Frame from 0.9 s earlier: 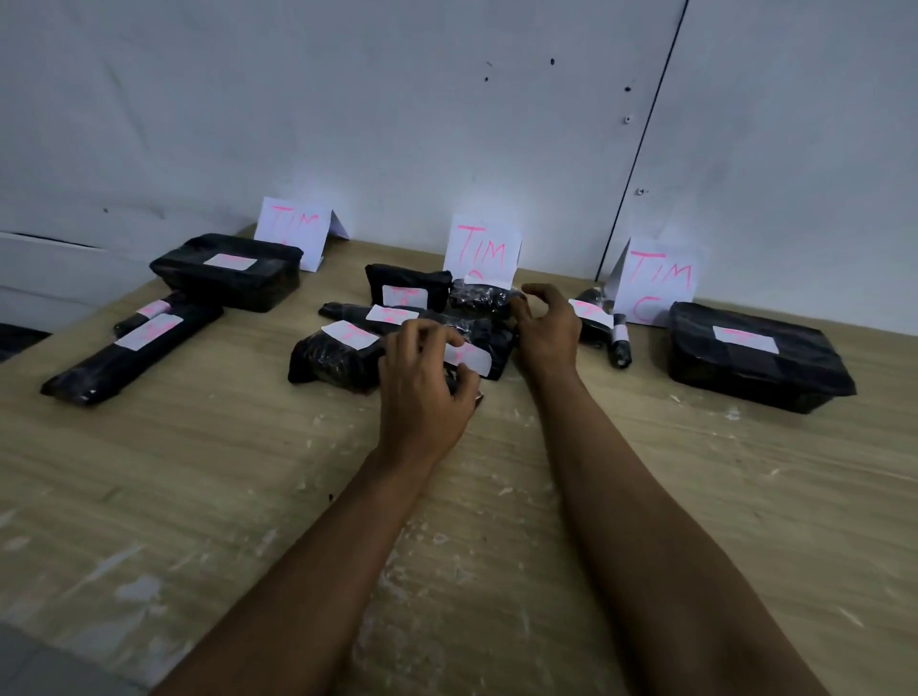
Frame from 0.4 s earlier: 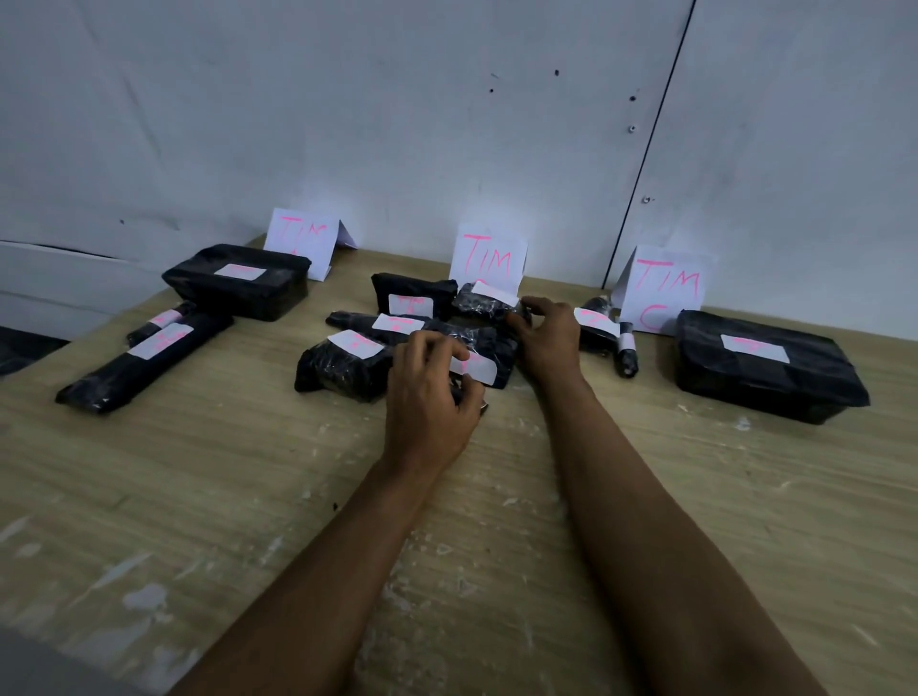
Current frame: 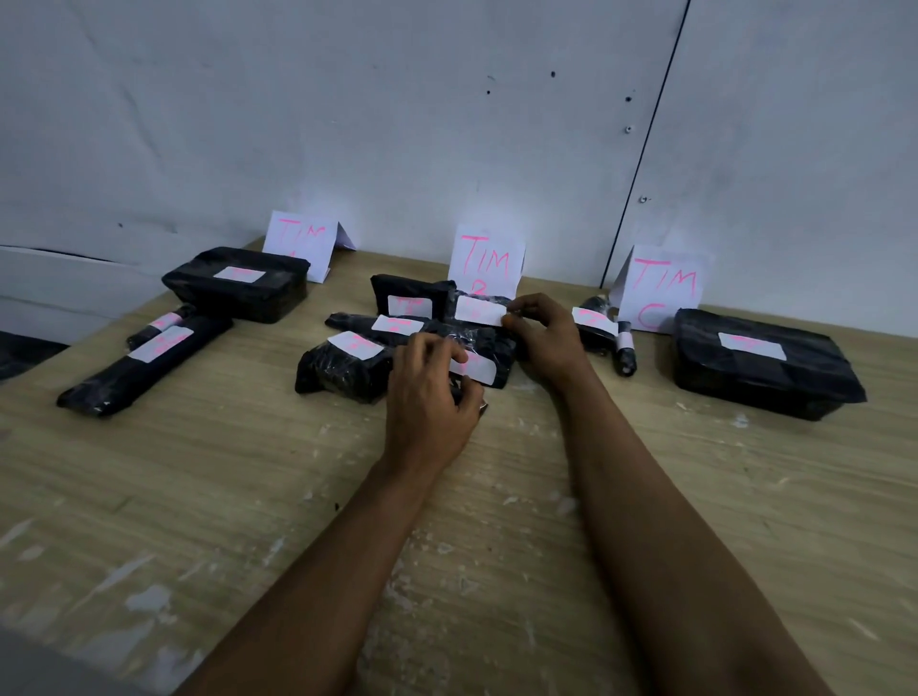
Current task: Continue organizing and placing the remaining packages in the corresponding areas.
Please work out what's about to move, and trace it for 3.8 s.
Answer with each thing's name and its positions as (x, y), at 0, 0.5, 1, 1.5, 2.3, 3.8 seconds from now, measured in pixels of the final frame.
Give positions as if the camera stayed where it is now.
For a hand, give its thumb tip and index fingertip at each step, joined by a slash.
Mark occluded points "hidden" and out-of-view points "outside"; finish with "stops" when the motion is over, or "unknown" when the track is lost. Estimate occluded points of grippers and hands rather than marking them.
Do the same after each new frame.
large black wrapped box with label: (765, 363) (765, 363) (765, 363) (765, 363) (765, 363) (737, 362)
small black labeled pouch: (595, 324) (595, 324) (595, 324) (595, 324) (595, 324) (630, 336)
left hand: (466, 376)/(462, 362) (466, 378)/(461, 364) (462, 376)/(458, 365) (488, 409)/(494, 403) (630, 422)/(631, 379) (654, 362)/(608, 314)
right hand: (504, 320)/(507, 312) (495, 315)/(508, 300) (524, 308)/(521, 305) (577, 385)/(569, 391) (758, 418)/(808, 408) (822, 378)/(852, 379)

